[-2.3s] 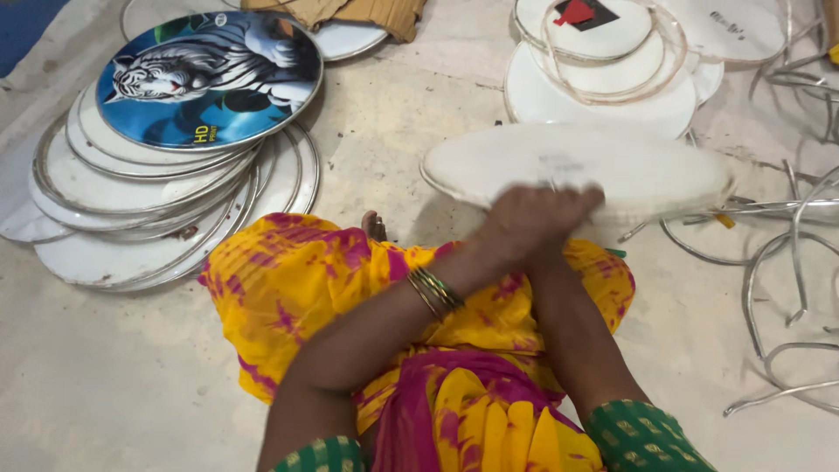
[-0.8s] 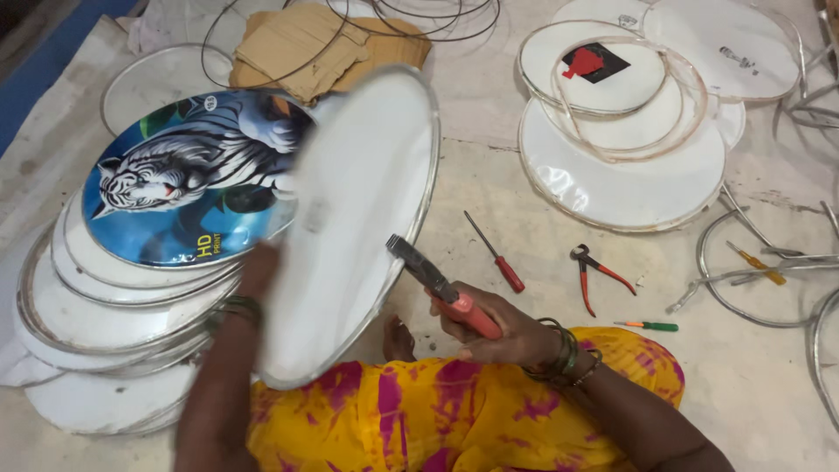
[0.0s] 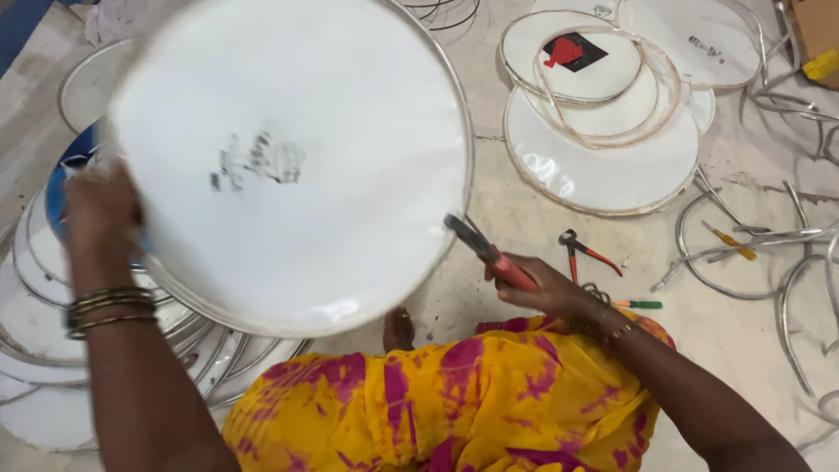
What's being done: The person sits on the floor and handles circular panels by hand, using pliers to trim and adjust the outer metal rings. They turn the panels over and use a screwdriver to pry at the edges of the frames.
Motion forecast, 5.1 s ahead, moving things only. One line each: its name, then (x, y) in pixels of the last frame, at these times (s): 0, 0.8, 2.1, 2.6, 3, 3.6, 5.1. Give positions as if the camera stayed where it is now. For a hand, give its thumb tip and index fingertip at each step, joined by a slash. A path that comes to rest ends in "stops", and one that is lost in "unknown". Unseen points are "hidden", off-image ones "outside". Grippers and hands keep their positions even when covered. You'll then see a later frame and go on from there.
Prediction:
white round panel with metal rim and black stamp: (285, 164) (522, 214) (277, 115) (300, 194) (232, 189) (222, 137) (148, 230)
large red-handled combination pliers: (490, 254) hidden (446, 225) (343, 351) (379, 326) (435, 229) (384, 288)
left hand: (126, 164)/(134, 192) (504, 288)/(522, 246) (208, 206)/(209, 216) (287, 273)/(293, 264) (222, 262)/(235, 254) (114, 259)/(136, 240) (146, 292)/(177, 278)
right hand: (500, 295)/(487, 276) (473, 251)/(483, 257) (449, 262)/(461, 252) (379, 357)/(362, 323) (400, 331)/(394, 299) (437, 253)/(452, 250) (404, 311)/(418, 274)

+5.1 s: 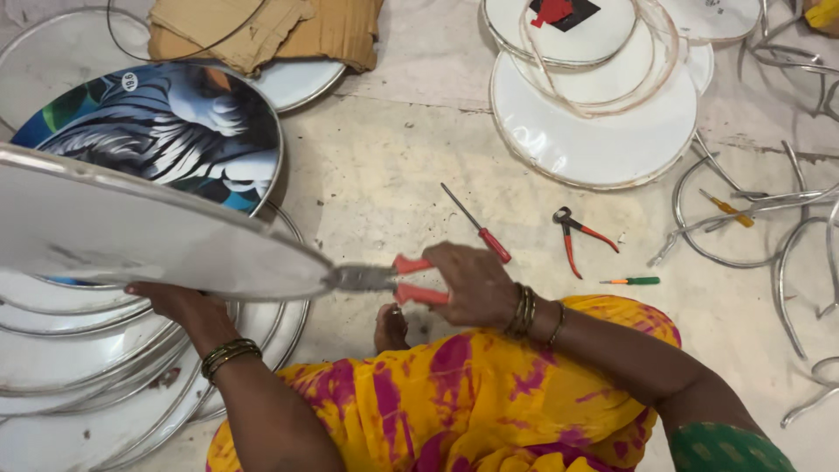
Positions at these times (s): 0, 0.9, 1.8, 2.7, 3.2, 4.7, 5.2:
white round panel with metal rim and black stamp: (125, 228) (165, 137) (192, 134) (179, 129) (552, 201) (203, 131) (539, 179)
large red-handled combination pliers: (391, 279) (425, 227) (428, 235) (426, 204) hidden (432, 225) (432, 213)
left hand: (132, 290)/(164, 271) (71, 287)/(89, 252) (130, 241)/(143, 225) (122, 242)/(147, 222) (529, 273)/(505, 266) (134, 238)/(157, 214) (479, 274)/(471, 272)
right hand: (414, 303)/(425, 263) (434, 256)/(441, 247) (438, 270)/(446, 255) (436, 236)/(446, 230) (455, 242)/(464, 251) (438, 251)/(441, 239) (450, 252)/(459, 263)

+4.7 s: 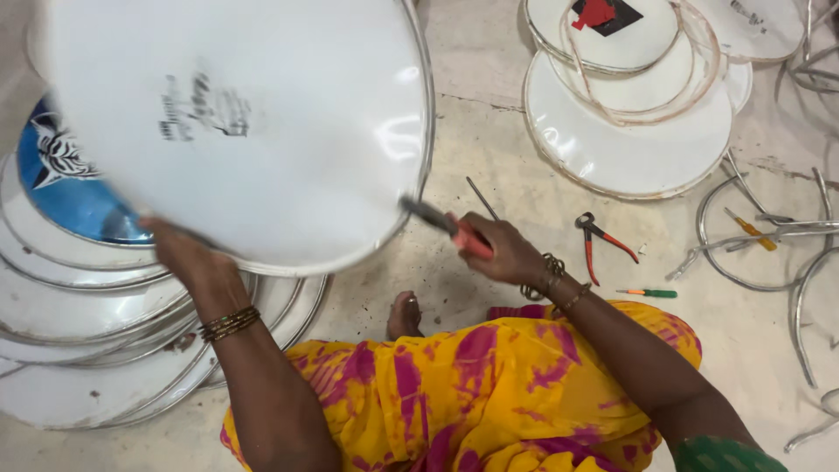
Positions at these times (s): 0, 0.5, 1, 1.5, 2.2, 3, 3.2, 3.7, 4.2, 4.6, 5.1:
white round panel with metal rim and black stamp: (232, 111) (566, 192) (273, 82) (257, 121) (425, 274) (401, 206) (393, 212) (396, 249) (389, 264) (390, 256) (381, 253)
large red-handled combination pliers: (454, 228) (452, 215) (451, 205) (523, 137) (590, 194) (480, 118) (489, 122) (510, 188) (506, 185) (500, 190) (472, 175)
left hand: (149, 213)/(173, 190) (502, 284)/(494, 281) (204, 188)/(198, 176) (240, 203)/(254, 201) (458, 213)/(426, 189) (401, 87)/(367, 110) (395, 111)/(354, 136) (374, 195)/(325, 216) (373, 214)/(331, 222) (365, 201)/(320, 223) (347, 183)/(310, 207)
right hand: (458, 255)/(460, 243) (462, 255)/(471, 266) (460, 244)/(469, 241) (567, 182)/(571, 140) (732, 174)/(731, 163) (520, 150)/(513, 92) (543, 161)/(520, 95) (582, 224)/(530, 153) (613, 234)/(529, 143) (561, 221)/(523, 158) (544, 203)/(491, 150)

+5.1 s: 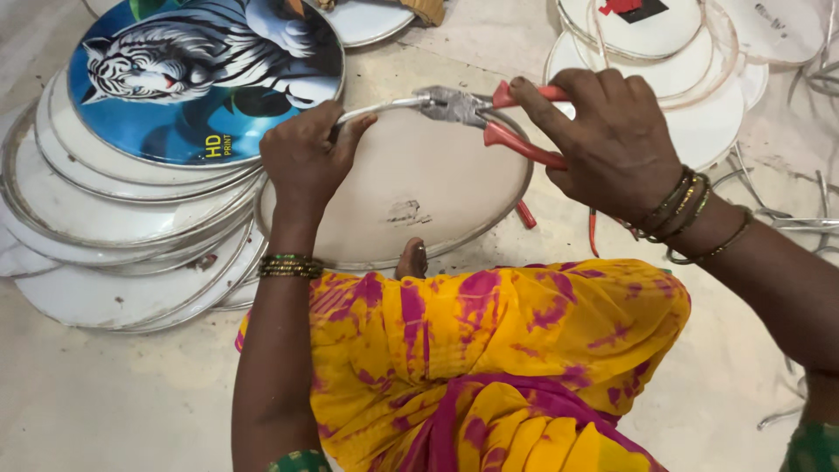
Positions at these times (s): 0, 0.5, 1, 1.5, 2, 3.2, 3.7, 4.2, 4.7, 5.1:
white round panel with metal rim and black stamp: (397, 187) (381, 166) (387, 176) (398, 203) (401, 221) (398, 172) (394, 171) stops
large red-handled combination pliers: (494, 114) (452, 86) (467, 98) (504, 137) (513, 158) (496, 108) (492, 100) stops
left hand: (375, 114)/(338, 134) (368, 61)/(337, 93) (362, 89)/(324, 116) (368, 145)/(327, 158) (376, 172)/(336, 183) (375, 96)/(335, 117) (375, 91)/(334, 114) (375, 85)/(333, 106) stops
right hand: (557, 152)/(516, 87) (503, 136)/(477, 65) (536, 138)/(489, 70) (611, 175)/(524, 99) (630, 202)/(523, 121) (546, 151)/(527, 83) (547, 147)/(520, 71) (541, 138)/(520, 65) (530, 139)/(523, 63) (531, 142)/(526, 66)

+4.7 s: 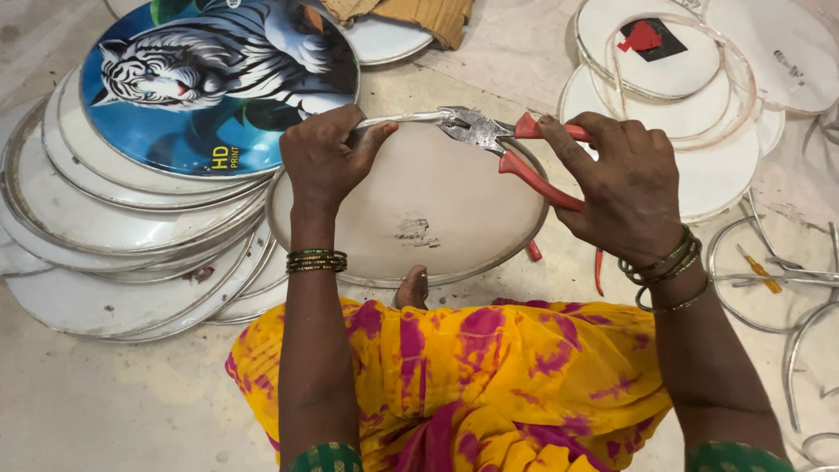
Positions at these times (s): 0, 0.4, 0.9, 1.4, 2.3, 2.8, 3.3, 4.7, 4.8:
white round panel with metal rim and black stamp: (409, 203) (409, 203) (410, 206) (411, 205) (410, 205) (410, 205) (407, 204) (452, 130) (444, 101)
large red-handled combination pliers: (513, 143) (513, 144) (513, 145) (513, 146) (514, 146) (515, 147) (513, 144) (493, 193) (482, 211)
left hand: (397, 124)/(353, 142) (400, 122)/(353, 142) (402, 120)/(355, 143) (402, 121)/(357, 140) (403, 121)/(358, 140) (404, 121)/(357, 141) (402, 119)/(359, 139) (373, 159)/(374, 146) (361, 157)/(361, 140)
right hand: (547, 188)/(546, 119) (548, 191)/(549, 121) (547, 194)/(548, 122) (548, 194)/(549, 123) (548, 198)/(548, 124) (548, 197)/(548, 125) (543, 193)/(544, 122) (515, 218)/(510, 219) (493, 234)/(491, 230)

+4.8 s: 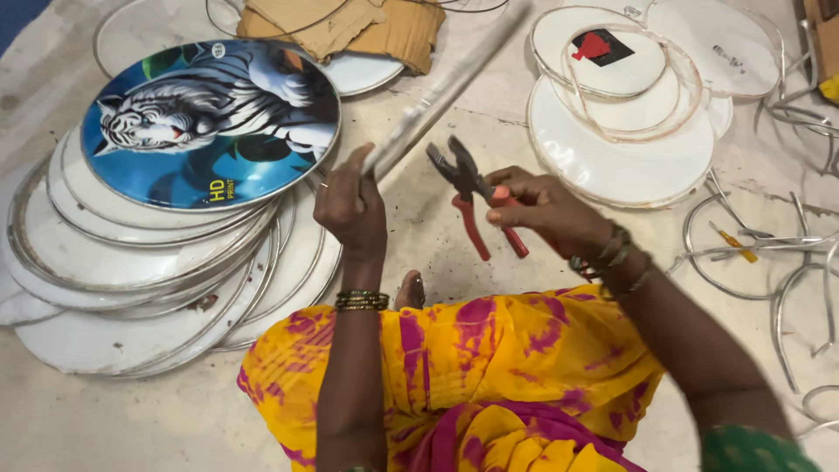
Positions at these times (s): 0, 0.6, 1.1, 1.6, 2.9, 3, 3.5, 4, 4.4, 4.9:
white round panel with metal rim and black stamp: (433, 102) (423, 120) (451, 122) (442, 129) (333, 127) (342, 130) (333, 138) (320, 142) (319, 143) (326, 145)
large red-handled combination pliers: (478, 195) (470, 183) (471, 181) (468, 200) (457, 305) (454, 304) (447, 295) (447, 293) stops
left hand: (365, 160)/(364, 144) (405, 194)/(390, 169) (457, 223)/(445, 186) (455, 217)/(431, 156) (249, 194)/(264, 189) (261, 203)/(280, 212) (272, 202)/(291, 216) (281, 204)/(305, 225) (279, 206)/(298, 220) (287, 217)/(311, 237)
right hand: (491, 214)/(488, 212) (460, 195)/(455, 188) (452, 194)/(455, 183) (454, 217)/(460, 211) (488, 335)/(470, 326) (488, 334)/(458, 322) (480, 312)/(446, 306) (474, 311)/(437, 299) (479, 308)/(462, 306) (473, 306)/(444, 301)

